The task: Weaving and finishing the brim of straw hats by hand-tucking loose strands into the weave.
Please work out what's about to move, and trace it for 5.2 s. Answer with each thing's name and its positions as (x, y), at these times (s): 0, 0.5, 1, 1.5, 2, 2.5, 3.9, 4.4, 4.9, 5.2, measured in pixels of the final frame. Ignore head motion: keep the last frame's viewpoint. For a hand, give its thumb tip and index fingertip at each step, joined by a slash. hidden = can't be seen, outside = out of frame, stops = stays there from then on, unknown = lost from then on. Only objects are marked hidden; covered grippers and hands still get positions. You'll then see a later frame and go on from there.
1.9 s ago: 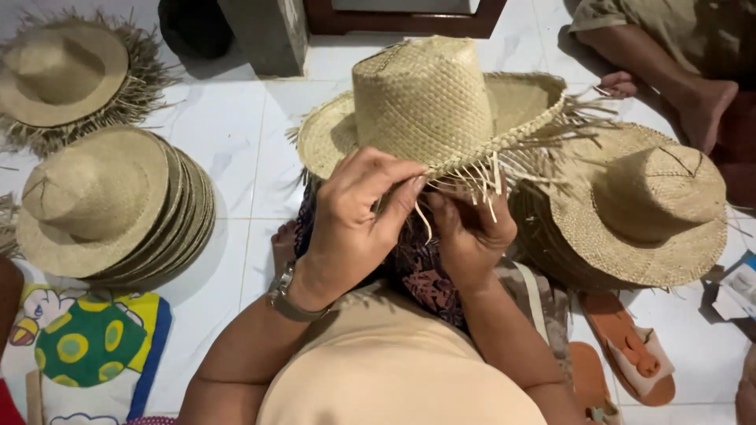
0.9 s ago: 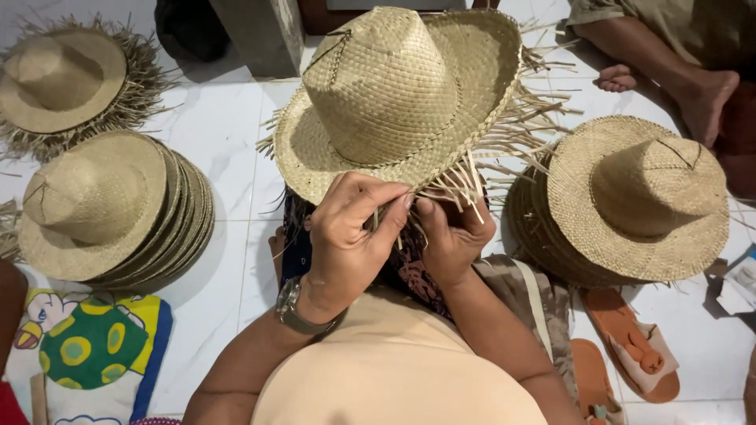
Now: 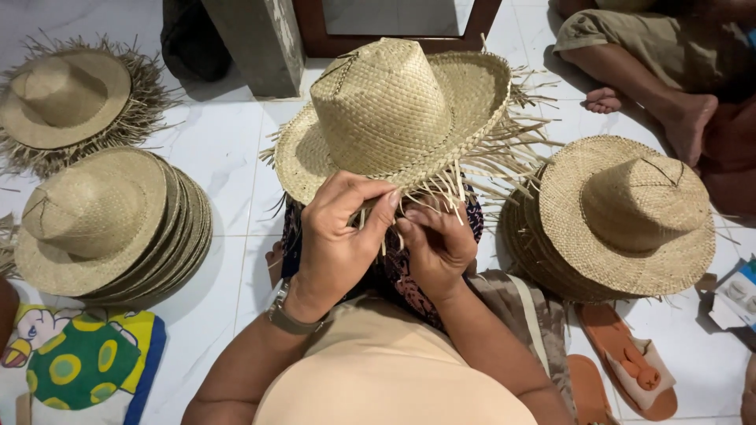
woven straw hat with upturned, partly fringed brim: (391, 120) (387, 121) (386, 120) (378, 108) (375, 119) (370, 116) (368, 117) (361, 116) stops
right hand: (404, 220)/(411, 217) (408, 217)/(404, 215) (402, 214)/(397, 212) (391, 210)/(385, 212) (401, 208)/(392, 202) (401, 208)/(390, 199) (393, 220)/(396, 214) (389, 222)/(391, 218) (414, 214)/(410, 206) (404, 212)/(407, 208)

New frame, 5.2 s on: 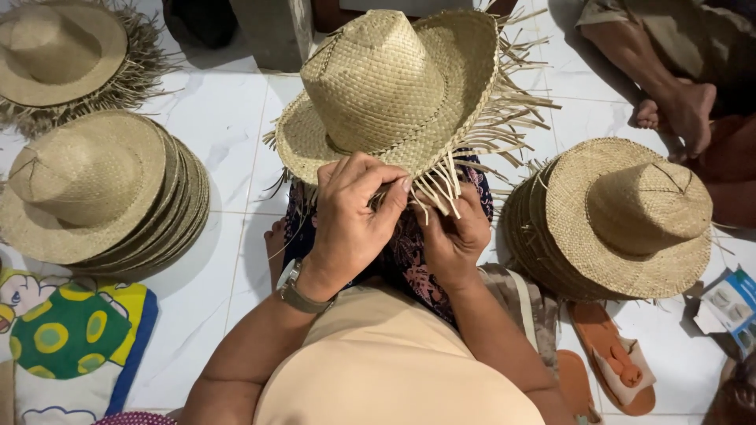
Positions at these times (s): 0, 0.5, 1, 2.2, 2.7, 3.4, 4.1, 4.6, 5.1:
left hand: (411, 179)/(411, 179) (406, 180)/(409, 186) (402, 177)/(409, 177) (411, 179)/(412, 183) (412, 182)/(415, 183) (409, 195)/(414, 188) (408, 185)/(413, 186) stops
right hand: (418, 200)/(422, 196) (415, 204)/(411, 200) (426, 208)/(415, 200) (411, 206)/(407, 201) (427, 212)/(413, 208) (417, 203)/(424, 196) (413, 211)/(410, 205) (405, 214)/(403, 207) (411, 208)/(413, 202)

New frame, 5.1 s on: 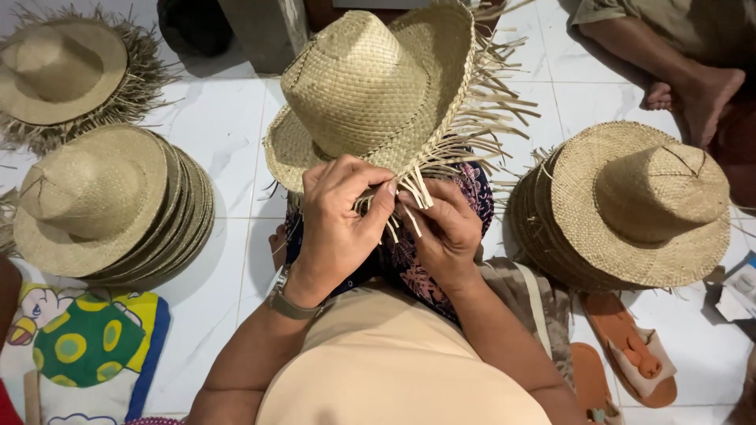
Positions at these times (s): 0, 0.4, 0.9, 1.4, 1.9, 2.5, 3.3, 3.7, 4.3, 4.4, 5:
woven straw hat with upturned, partly fringed brim: (369, 97) (367, 95) (361, 103) (356, 100) (364, 101) (360, 99) (358, 102) (355, 104) (355, 100) (352, 102) (349, 103)
right hand: (404, 206)/(405, 199) (403, 205)/(396, 202) (411, 217)/(394, 216) (410, 203)/(416, 188) (395, 216)/(398, 207) (391, 211)/(389, 209) (401, 211)/(400, 203) (399, 205)/(393, 198) (392, 213)/(392, 213) (416, 213)/(400, 213) (404, 205)/(406, 197)

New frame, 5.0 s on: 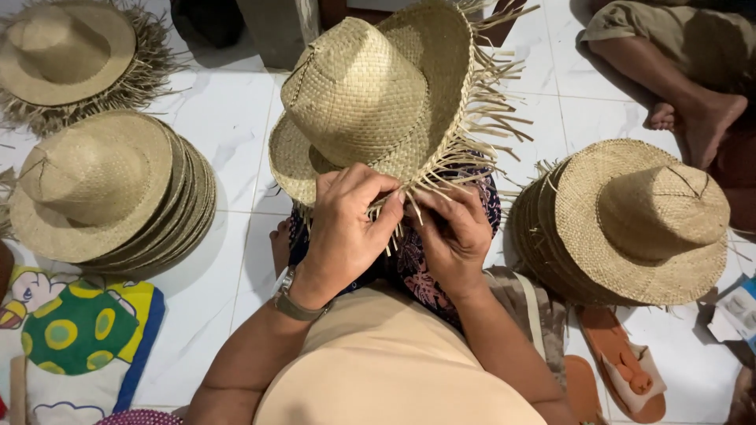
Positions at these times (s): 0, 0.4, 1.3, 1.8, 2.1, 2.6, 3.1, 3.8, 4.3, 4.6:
left hand: (403, 195)/(403, 190) (411, 185)/(412, 187) (408, 180)/(417, 177) (420, 182)/(422, 184) (418, 178)/(419, 183) (412, 184)/(424, 177) (420, 182)/(424, 180) (422, 185)/(422, 188) (414, 172)/(416, 180) (414, 184)/(412, 183)
right hand: (416, 208)/(418, 199) (411, 207)/(413, 198) (429, 205)/(427, 193) (416, 207)/(414, 201) (412, 211)/(410, 206) (427, 197)/(434, 182) (429, 203)/(433, 193) (416, 210)/(413, 207) (427, 218)/(419, 211) (439, 213)/(426, 207)

